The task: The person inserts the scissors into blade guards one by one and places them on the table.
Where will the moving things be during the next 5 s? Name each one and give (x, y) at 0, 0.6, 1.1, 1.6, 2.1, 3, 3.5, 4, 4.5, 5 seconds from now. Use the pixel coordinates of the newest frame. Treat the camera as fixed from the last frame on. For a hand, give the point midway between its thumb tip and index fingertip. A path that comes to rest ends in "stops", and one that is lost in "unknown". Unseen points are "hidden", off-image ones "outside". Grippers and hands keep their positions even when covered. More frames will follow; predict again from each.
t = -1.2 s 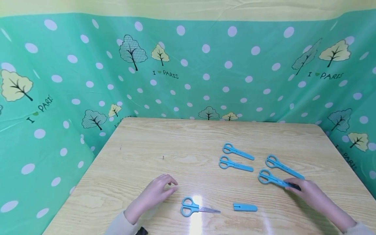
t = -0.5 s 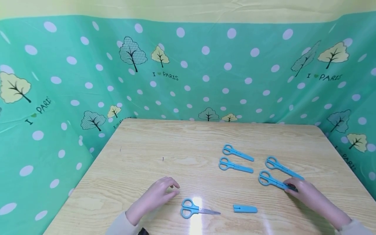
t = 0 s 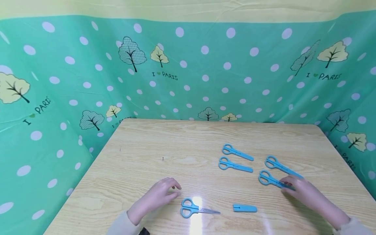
left hand: (178, 194) (181, 198) (183, 202) (186, 206) (186, 210) stops
right hand: (280, 188) (268, 190) (259, 194) (251, 200) (247, 205) (243, 210) stops

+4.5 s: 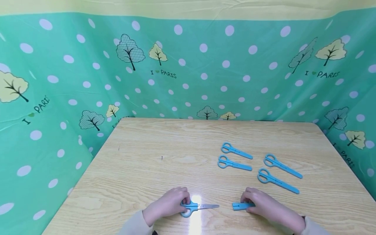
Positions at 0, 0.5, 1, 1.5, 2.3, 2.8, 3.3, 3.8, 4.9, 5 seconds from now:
blue-handled scissors: (197, 207) (197, 208) (196, 204) (197, 192) (200, 187) (201, 186) (205, 187) (207, 186) (203, 185) (203, 185)
blue plastic blade guard: (244, 206) (243, 204) (244, 198) (243, 192) (240, 187) stops
left hand: (186, 211) (184, 210) (185, 205) (186, 196) (188, 189) (189, 190) (194, 189) (195, 188) (191, 187) (191, 187)
right hand: (242, 211) (242, 209) (242, 203) (243, 195) (240, 189) (238, 190) (236, 189) (237, 189) stops

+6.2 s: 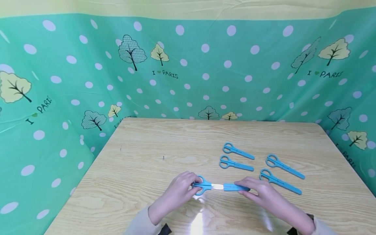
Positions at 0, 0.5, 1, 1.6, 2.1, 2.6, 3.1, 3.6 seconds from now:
blue-handled scissors: (211, 186) (214, 188) (214, 188) (216, 187) (218, 188) (220, 189) (225, 185) hidden
left hand: (200, 189) (203, 190) (202, 190) (205, 190) (207, 191) stops

